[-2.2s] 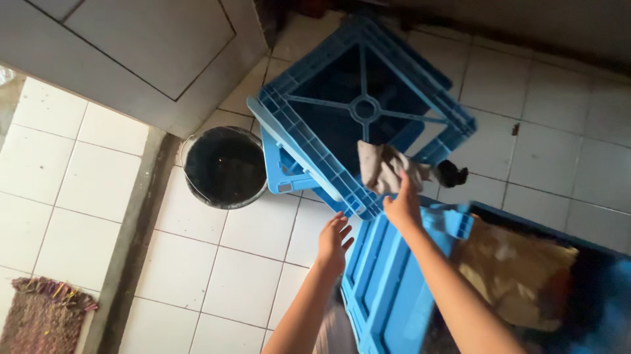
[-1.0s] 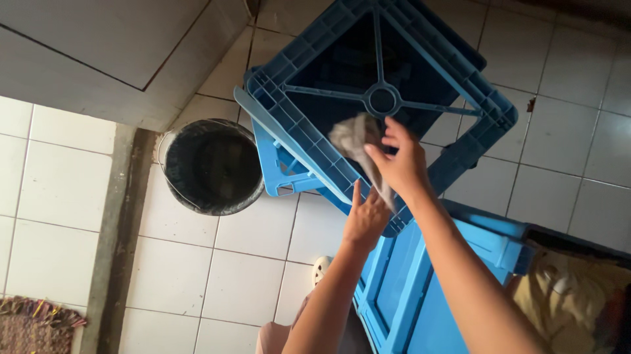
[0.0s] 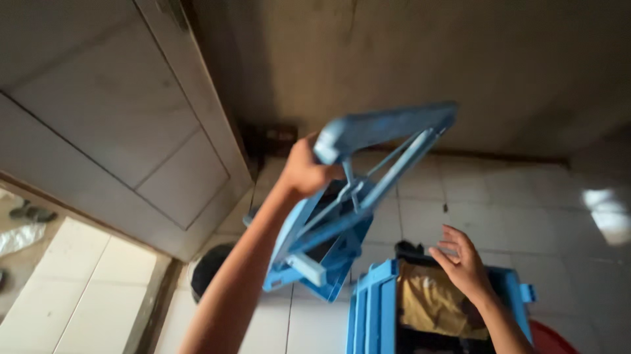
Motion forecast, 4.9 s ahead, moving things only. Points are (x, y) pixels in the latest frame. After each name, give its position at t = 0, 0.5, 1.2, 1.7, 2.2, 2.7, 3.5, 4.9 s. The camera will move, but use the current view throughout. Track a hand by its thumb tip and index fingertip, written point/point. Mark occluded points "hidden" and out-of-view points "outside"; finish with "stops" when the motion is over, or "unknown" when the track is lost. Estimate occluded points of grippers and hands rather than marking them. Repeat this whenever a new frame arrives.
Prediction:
blue plastic frame with X brace: (357, 187) (461, 270) (435, 324) (435, 324) (437, 324) (431, 324) (415, 316) (430, 323)
left hand: (340, 173)/(340, 147) (376, 186)/(394, 180) (363, 315)/(351, 300) (364, 315)/(348, 295) (371, 316)/(350, 297) (408, 331)/(394, 293) (449, 346)/(447, 315) (342, 350)/outside
right hand: (434, 249)/(444, 228) (559, 321)/(556, 308) outside outside (430, 332)/(438, 301) (486, 345)/(511, 324) (479, 350)/(525, 327) outside/(371, 334)

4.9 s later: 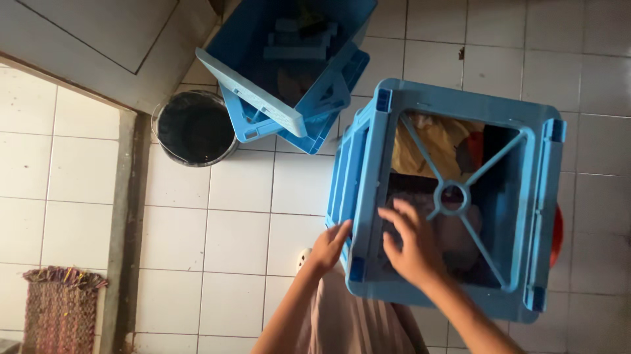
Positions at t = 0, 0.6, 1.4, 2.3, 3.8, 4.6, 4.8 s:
blue plastic frame with X brace: (452, 198) (453, 196) (411, 181) (398, 186) (416, 192) (497, 182) (497, 182)
left hand: (348, 224)/(350, 230) (345, 246)/(346, 238) (476, 319)/(490, 285) (482, 321)/(507, 284) (486, 242)/(475, 214) (306, 118)/(311, 113) (296, 106)/(301, 103)
right hand: (386, 237)/(383, 212) (364, 302)/(374, 247) (485, 307)/(512, 288) (513, 309)/(507, 270) (493, 229)/(511, 199) (335, 108)/(332, 102) (333, 105)/(334, 96)

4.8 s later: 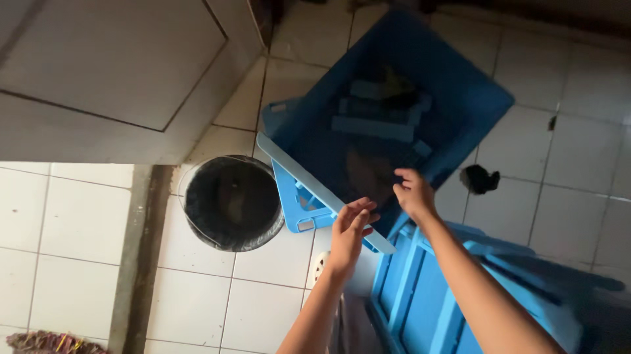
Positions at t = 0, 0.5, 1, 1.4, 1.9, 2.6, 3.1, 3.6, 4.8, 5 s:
blue plastic corner post: (406, 167) (399, 172) (390, 172) (447, 161) outside outside outside outside (620, 344) (601, 348)
left hand: (364, 213)/(368, 202) (352, 199)/(355, 191) (347, 196)/(349, 190) (367, 206)/(370, 197) outside outside outside/(519, 334) outside/(494, 331) outside/(502, 342) outside/(499, 339)
right hand: (395, 185)/(398, 171) (381, 183)/(392, 175) (371, 170)/(386, 172) (431, 174)/(429, 171) outside outside outside outside outside outside

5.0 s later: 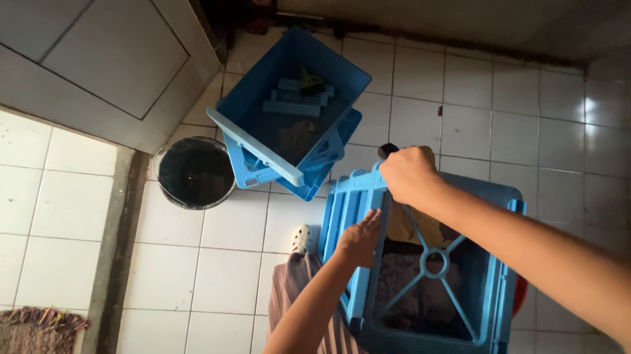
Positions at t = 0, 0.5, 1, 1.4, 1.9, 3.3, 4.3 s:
blue plastic corner post: (389, 175) (401, 173) (408, 178) (427, 179) (415, 180) (410, 184) (395, 161)
left hand: (369, 256)/(377, 223) (365, 255)/(376, 220) (415, 201)/(419, 163) (411, 196)/(423, 158) (409, 197)/(419, 168) (404, 199)/(411, 172) (338, 171)/(336, 161)
right hand: (404, 183)/(402, 182) (411, 183)/(408, 181) (378, 159)/(387, 121) (411, 153)/(437, 87) (384, 158)/(403, 100) (390, 141)/(400, 101) (323, 151)/(321, 142)

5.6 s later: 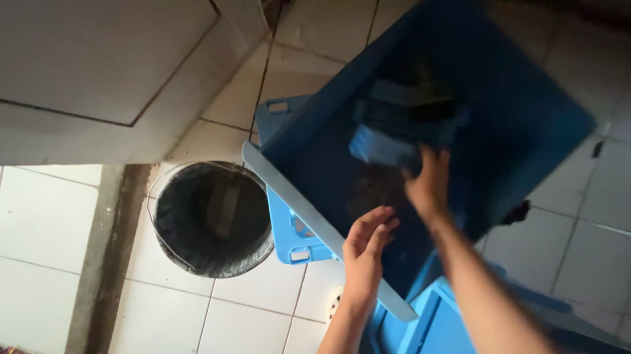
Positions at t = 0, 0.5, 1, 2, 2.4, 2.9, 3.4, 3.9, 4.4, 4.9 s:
blue plastic corner post: (392, 150) outside hidden outside outside outside outside hidden outside hidden
left hand: (385, 222)/(386, 206) outside unknown
right hand: (404, 169)/(421, 141) (408, 347)/(439, 326) unknown

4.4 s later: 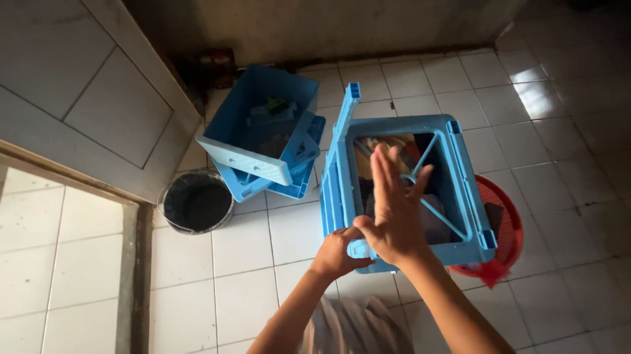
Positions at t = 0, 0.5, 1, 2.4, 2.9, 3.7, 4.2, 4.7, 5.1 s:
blue plastic corner post: (270, 119) (270, 119) (270, 119) (270, 119) (270, 119) (273, 140) (256, 117) (266, 102) (383, 135)
left hand: (370, 264)/(366, 232) (368, 265)/(367, 238) (368, 268)/(367, 240) (251, 172)/(261, 168) (252, 148)/(263, 148) (251, 154)/(260, 158) (246, 134)/(252, 139) (250, 94)/(272, 100) (377, 124)/(387, 143)
right hand: (362, 225)/(383, 163) (325, 233)/(349, 180) (332, 240)/(345, 194) (302, 171)/(305, 175) (298, 153)/(299, 153) (294, 152)/(296, 150) (277, 143)/(282, 141) (291, 147)/(298, 135) (406, 137)/(409, 125)

